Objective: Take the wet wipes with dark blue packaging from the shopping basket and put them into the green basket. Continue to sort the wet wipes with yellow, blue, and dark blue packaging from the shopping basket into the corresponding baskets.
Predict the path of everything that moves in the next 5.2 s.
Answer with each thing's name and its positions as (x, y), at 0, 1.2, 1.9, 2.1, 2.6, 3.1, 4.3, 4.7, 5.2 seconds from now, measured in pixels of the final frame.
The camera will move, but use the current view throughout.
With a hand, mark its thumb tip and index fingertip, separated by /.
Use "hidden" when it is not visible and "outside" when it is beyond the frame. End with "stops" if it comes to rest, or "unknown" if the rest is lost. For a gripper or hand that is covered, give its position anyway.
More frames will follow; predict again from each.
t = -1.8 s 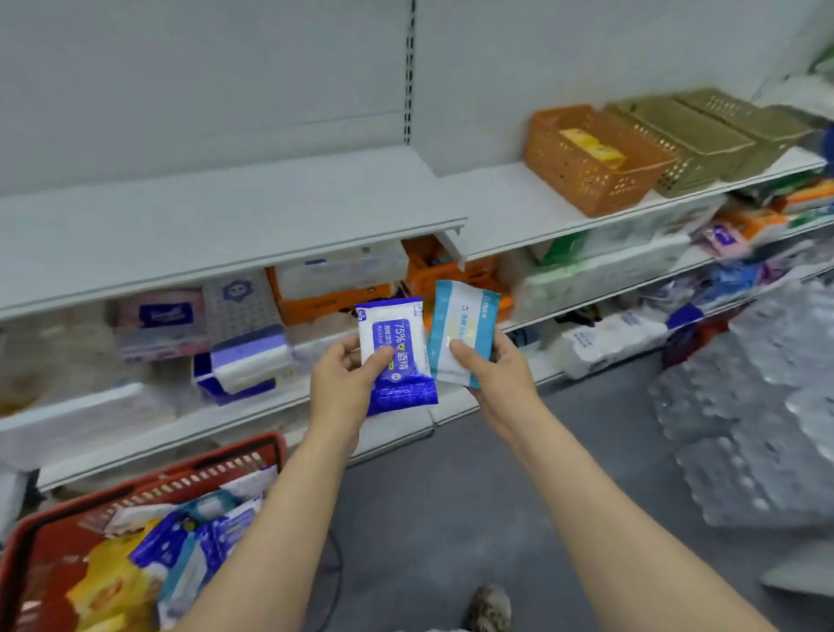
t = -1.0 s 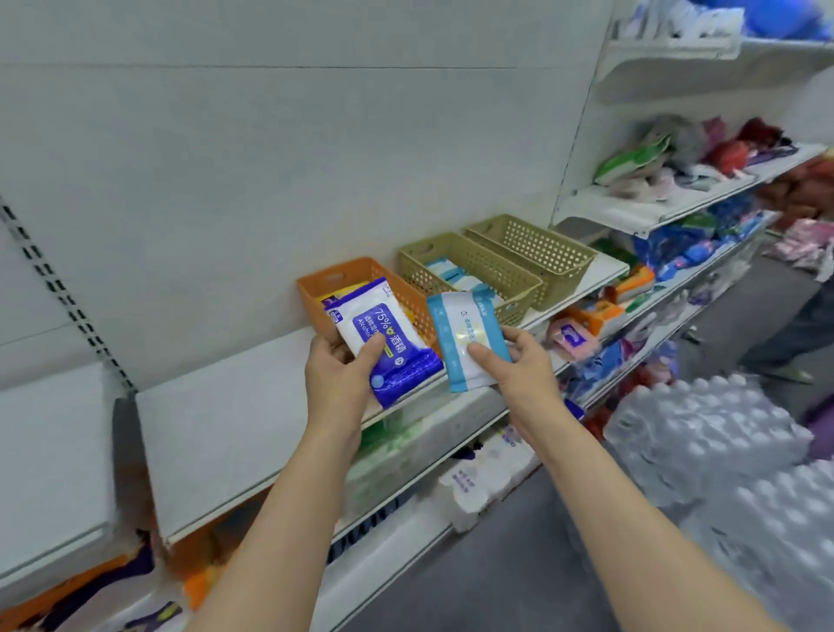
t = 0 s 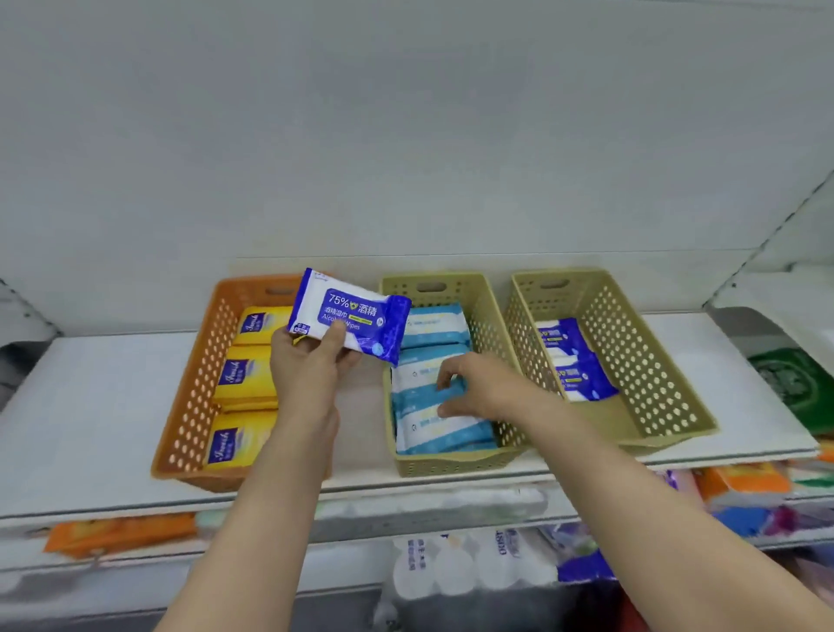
dark blue alcohol wipes pack: (349, 317) (628, 363) (619, 413) (614, 415) (614, 415) (625, 433) hidden hidden hidden
left hand: (339, 323)/(317, 319) (550, 321)/(552, 311) (537, 321)/(520, 297) (539, 320)/(521, 297) (540, 320)/(525, 300) (412, 312)/(385, 268) outside outside outside
right hand: (437, 413)/(438, 389) (600, 361)/(594, 348) (579, 407)/(551, 354) (576, 416)/(545, 358) (572, 412)/(546, 358) (498, 284)/(487, 248) outside outside outside

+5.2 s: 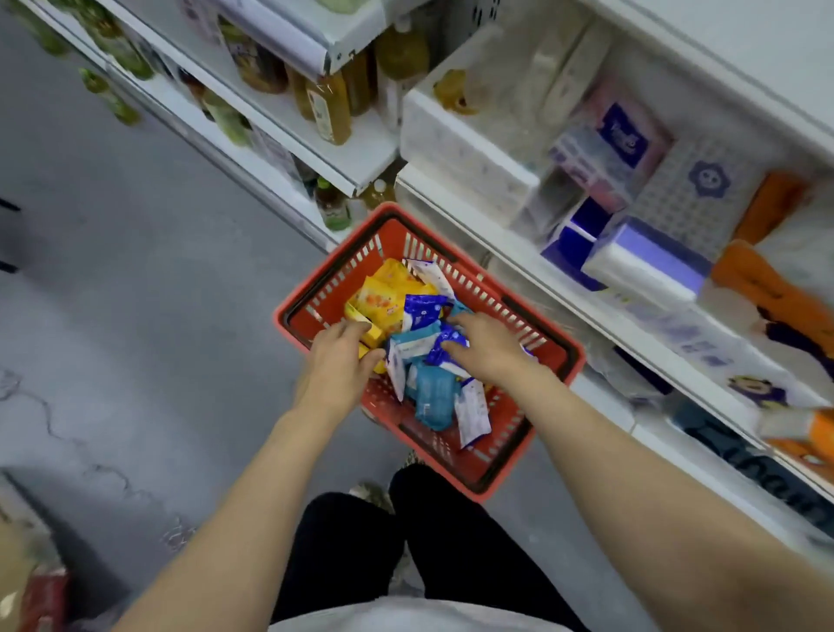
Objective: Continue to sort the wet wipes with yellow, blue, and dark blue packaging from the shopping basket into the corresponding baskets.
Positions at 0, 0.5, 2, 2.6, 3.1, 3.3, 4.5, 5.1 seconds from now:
yellow wet wipes pack: (366, 332) (363, 340) (790, 540) outside outside outside outside outside
dark blue alcohol wipes pack: (425, 311) hidden outside outside hidden hidden outside outside
left hand: (381, 352)/(367, 329) (370, 329)/(361, 304) outside outside unknown
right hand: (443, 342)/(450, 319) (420, 329)/(422, 299) outside outside unknown

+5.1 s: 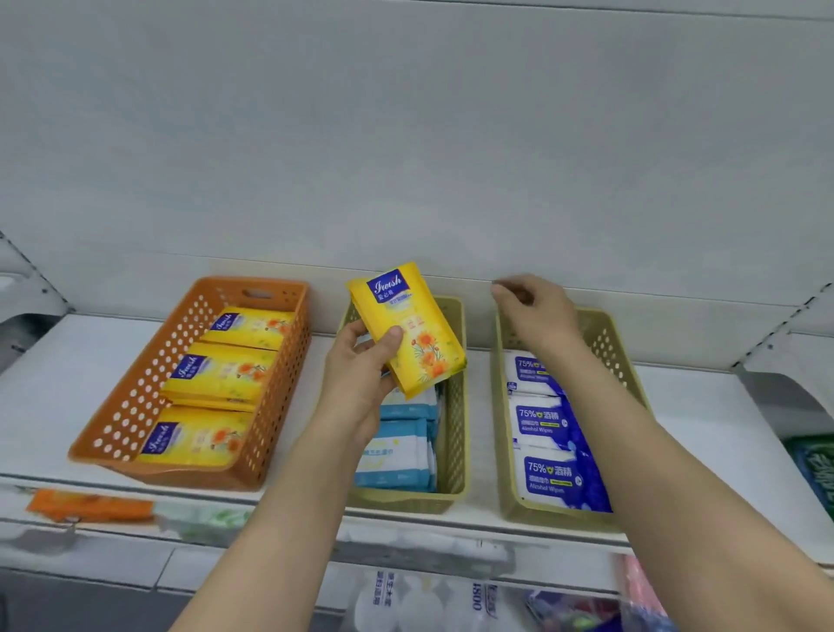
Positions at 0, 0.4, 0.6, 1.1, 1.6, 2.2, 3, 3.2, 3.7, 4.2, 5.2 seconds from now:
yellow wet wipes pack: (407, 328) (262, 302) (189, 351) (174, 429) stops
left hand: (400, 333)/(388, 320) (220, 312)/(201, 294) (129, 331)/(134, 323) (143, 354)/(151, 327) (159, 368)/(152, 327) outside outside outside outside outside outside
right hand: (494, 289)/(492, 288) (297, 305)/(306, 286) (220, 343)/(225, 321) (181, 416)/(197, 394) (169, 420)/(198, 359) outside outside outside outside outside outside

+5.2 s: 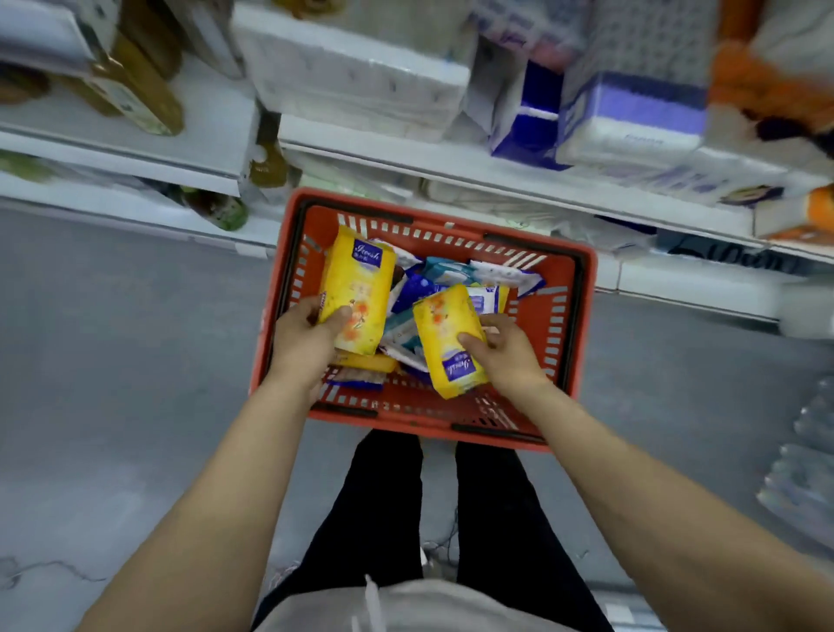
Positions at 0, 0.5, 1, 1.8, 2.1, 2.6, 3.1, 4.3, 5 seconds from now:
yellow wet wipes pack: (356, 292) (588, 280) outside outside outside outside outside outside outside
yellow wet wipes pack: (452, 340) (718, 332) outside outside outside outside hidden outside outside
left hand: (347, 309)/(341, 300) (616, 337)/(589, 283) outside outside outside outside outside outside outside
right hand: (461, 337)/(472, 322) (739, 362)/(754, 310) outside outside outside outside outside outside outside

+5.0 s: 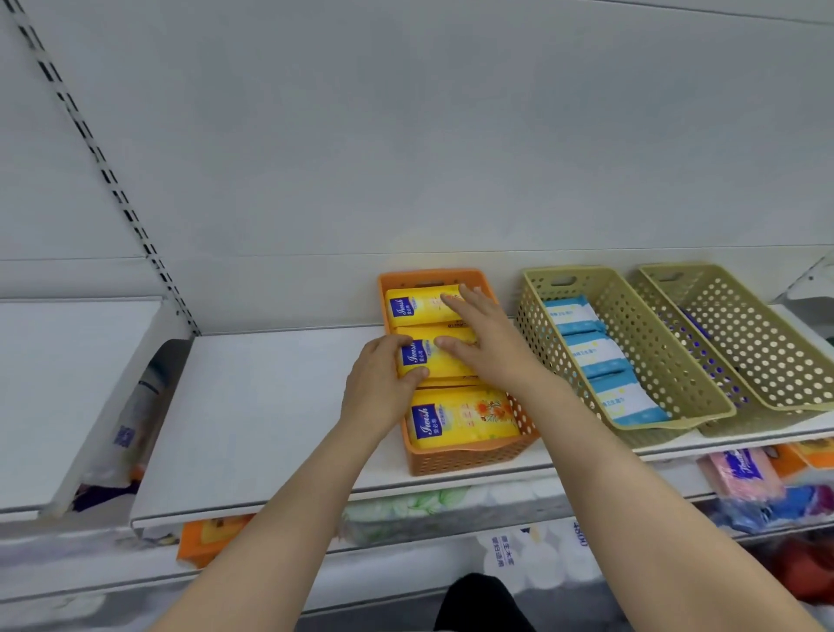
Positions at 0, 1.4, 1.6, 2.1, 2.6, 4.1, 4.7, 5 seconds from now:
dark blue alcohol wipes pack: hidden hidden hidden outside outside outside outside (336, 413)
dark blue alcohol wipes pack: outside outside outside outside outside outside outside (447, 446)
left hand: (425, 362)/(406, 332) outside outside outside outside outside outside (295, 412)/(291, 390)
right hand: (437, 339)/(445, 292) outside outside outside outside outside outside (467, 442)/(453, 442)

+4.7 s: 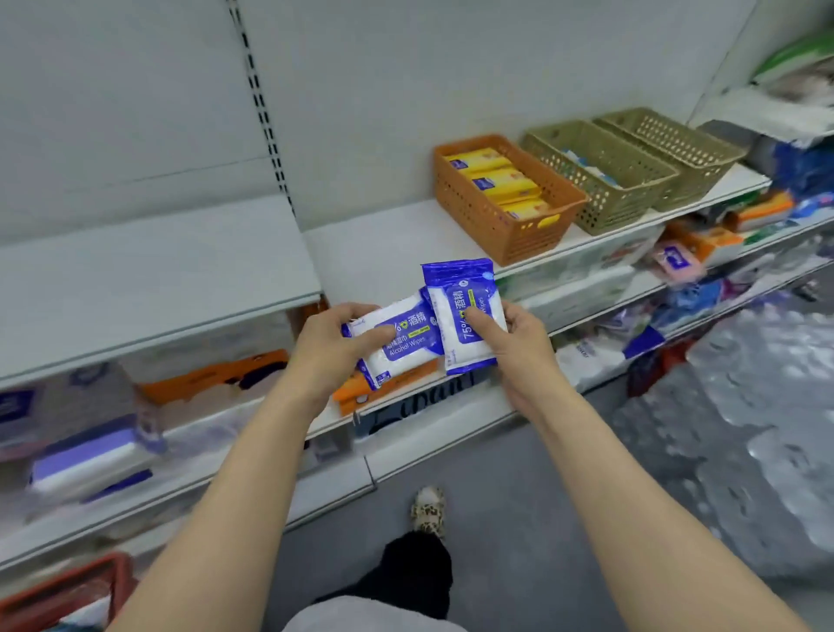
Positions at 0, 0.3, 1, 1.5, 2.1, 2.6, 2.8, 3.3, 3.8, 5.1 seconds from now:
dark blue alcohol wipes pack: (397, 339) (477, 196) (600, 132) (604, 121) (602, 128) (651, 116) (660, 114) (643, 174) stops
dark blue alcohol wipes pack: (467, 314) (556, 181) (664, 95) (672, 95) (623, 147) (633, 140) (637, 137) (648, 130) stops
left hand: (392, 326)/(384, 313) (473, 180)/(464, 170) (602, 117)/(591, 110) (607, 108)/(592, 103) (604, 119)/(591, 114) (644, 109)/(629, 104) (643, 106)/(631, 102) (642, 130)/(619, 123) (643, 124)/(622, 120) (635, 133)/(622, 124)
right hand: (466, 312)/(466, 309) (565, 177)/(560, 177) (671, 90)/(668, 89) (677, 82)/(677, 86) (620, 144)/(615, 137) (649, 93)/(638, 91) (658, 108)/(653, 106) (639, 167)/(632, 163) (622, 139)/(625, 145) (624, 138)/(614, 129)

